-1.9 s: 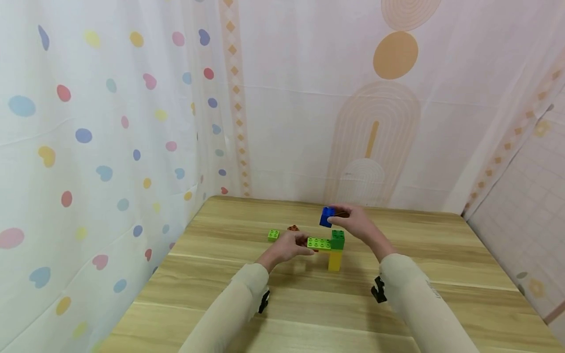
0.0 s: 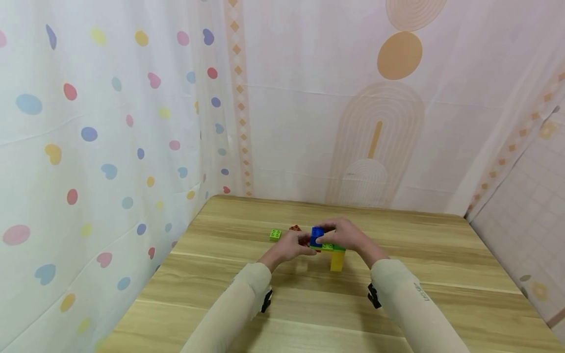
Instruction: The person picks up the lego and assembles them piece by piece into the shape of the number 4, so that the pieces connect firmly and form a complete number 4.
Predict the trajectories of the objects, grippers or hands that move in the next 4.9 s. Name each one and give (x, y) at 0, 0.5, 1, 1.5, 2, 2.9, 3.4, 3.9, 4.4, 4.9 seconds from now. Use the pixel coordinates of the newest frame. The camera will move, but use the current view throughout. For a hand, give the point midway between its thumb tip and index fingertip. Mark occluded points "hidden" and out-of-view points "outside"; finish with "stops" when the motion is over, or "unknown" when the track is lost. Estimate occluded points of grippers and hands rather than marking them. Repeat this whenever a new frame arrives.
right hand: (302, 232) (302, 233) (301, 235) (301, 236) (302, 236) (305, 229) (314, 224) (325, 233) (324, 246) (324, 245)

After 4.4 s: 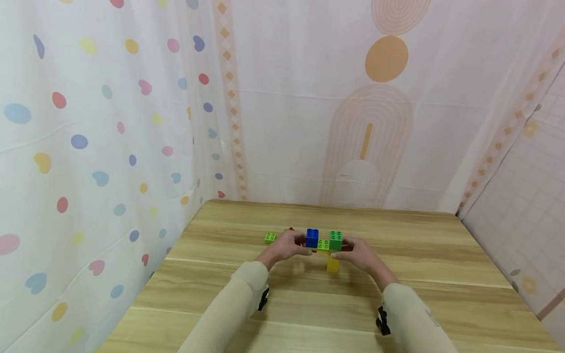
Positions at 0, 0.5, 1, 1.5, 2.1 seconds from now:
left hand: (298, 248) (299, 247) (299, 244) (285, 236) (258, 222)

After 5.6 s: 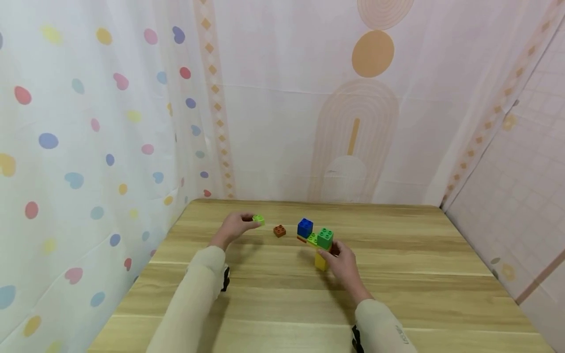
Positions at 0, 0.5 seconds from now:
small lime green lego brick: (259, 219) (273, 212)
left hand: (248, 221) (262, 214)

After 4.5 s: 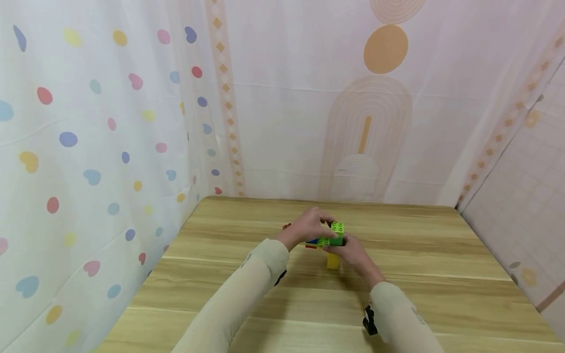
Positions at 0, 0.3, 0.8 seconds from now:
left hand: (325, 230) (325, 230) (318, 211)

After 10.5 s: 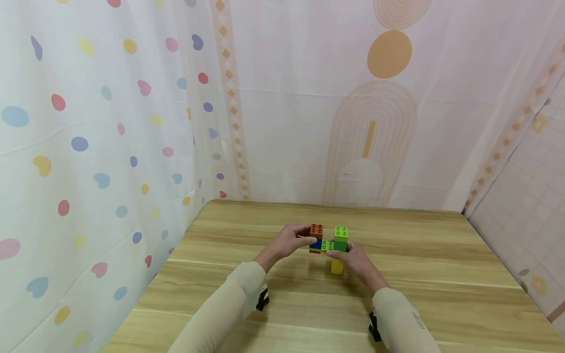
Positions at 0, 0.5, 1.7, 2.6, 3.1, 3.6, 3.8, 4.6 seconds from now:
left hand: (304, 233) (304, 233) (300, 237) (296, 230) (296, 232) (297, 233) (296, 233) (294, 242)
right hand: (315, 245) (315, 246) (321, 243) (325, 237) (324, 237) (324, 238) (324, 241) (321, 251)

